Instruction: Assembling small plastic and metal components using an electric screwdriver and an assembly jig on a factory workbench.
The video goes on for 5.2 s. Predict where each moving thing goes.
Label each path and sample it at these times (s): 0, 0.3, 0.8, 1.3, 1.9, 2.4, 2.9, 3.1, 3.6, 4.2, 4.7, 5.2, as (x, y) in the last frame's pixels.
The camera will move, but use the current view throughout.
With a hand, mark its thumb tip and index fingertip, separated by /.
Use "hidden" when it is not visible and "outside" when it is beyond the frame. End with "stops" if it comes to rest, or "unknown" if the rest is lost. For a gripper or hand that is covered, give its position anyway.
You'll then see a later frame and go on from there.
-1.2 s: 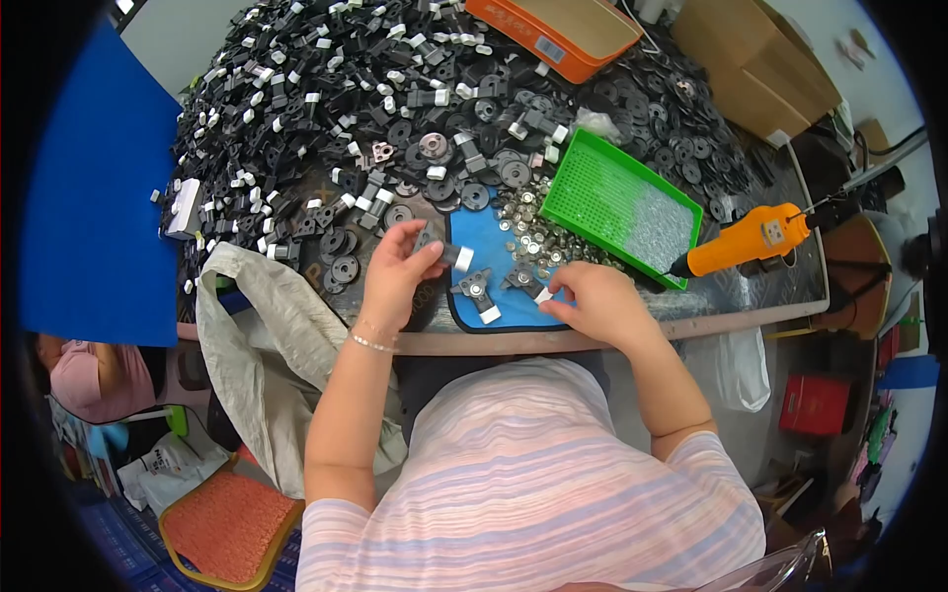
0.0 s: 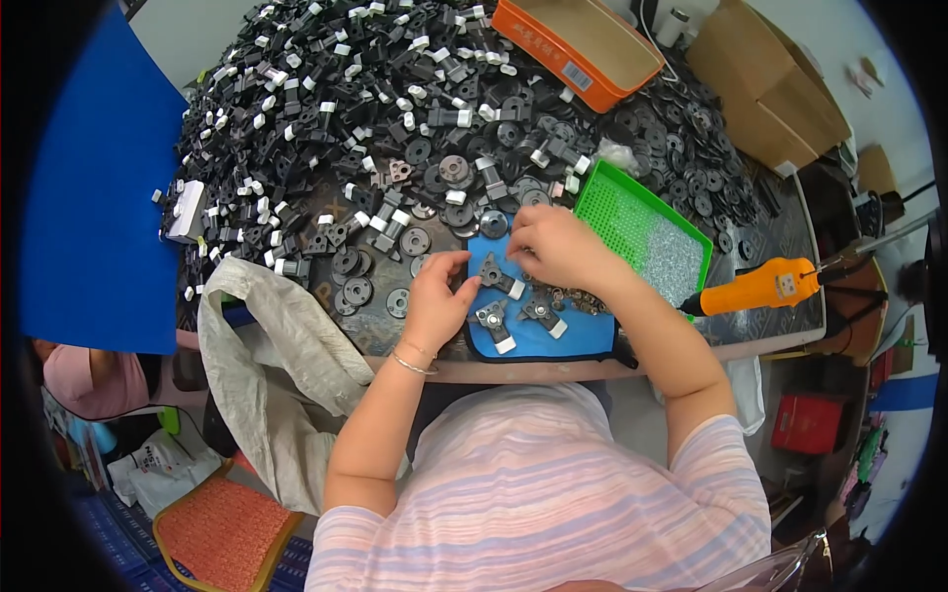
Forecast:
black plastic disc: (422, 268) (422, 268) (422, 268) (422, 268) (422, 268) (422, 268) (429, 268) (431, 267) (437, 267) (491, 267) (495, 274) (493, 274)
black plastic disc: (415, 241) (415, 241) (415, 241) (415, 241) (415, 241) (415, 241) (415, 241) (418, 227) (459, 243) stops
left hand: (480, 281)/(469, 256) (485, 290)/(479, 256) (490, 290)/(483, 246) (490, 286)/(489, 244) (497, 289)/(493, 239) (435, 283)/(427, 231) (433, 270)/(437, 250) (434, 261)/(438, 251) (427, 278)/(433, 242) (472, 271)/(486, 247) (458, 286)/(465, 256) (457, 264)/(451, 236)
right hand: (520, 256)/(519, 254) (505, 277)/(506, 269) (501, 281)/(497, 266) (501, 278)/(497, 264) (525, 260)/(517, 247) (515, 240)/(502, 239) (504, 215)/(489, 205) (513, 233)/(503, 221) (521, 253)/(511, 237) (499, 292)/(491, 245) (500, 296)/(495, 257) (513, 254)/(515, 226)

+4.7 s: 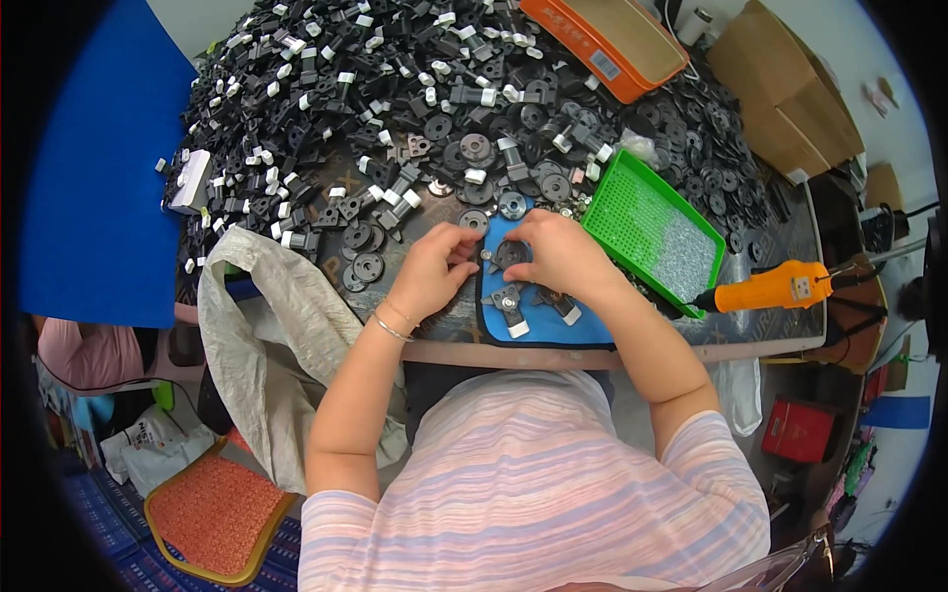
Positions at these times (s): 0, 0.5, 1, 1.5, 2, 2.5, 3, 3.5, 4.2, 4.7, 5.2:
black plastic disc: (474, 223) (475, 224) (490, 260) (509, 303) stops
left hand: (471, 267)/(480, 237) (470, 245)/(466, 216) (488, 251)/(480, 226) (493, 290)/(492, 285) (473, 309)/(462, 296) (422, 300)/(407, 283) (418, 305)/(408, 271) (408, 294)/(402, 259) (403, 296)/(392, 263) (485, 338)/(497, 318) (559, 393)/(570, 395)
right hand: (513, 280)/(510, 239) (529, 237)/(532, 209) (517, 290)/(511, 236) (508, 325)/(506, 280) (519, 325)/(506, 282) (514, 328)/(507, 286) (512, 327)/(508, 287) (557, 292)/(561, 248) (529, 374)/(521, 341) (523, 354)/(509, 308) (571, 382)/(537, 345)

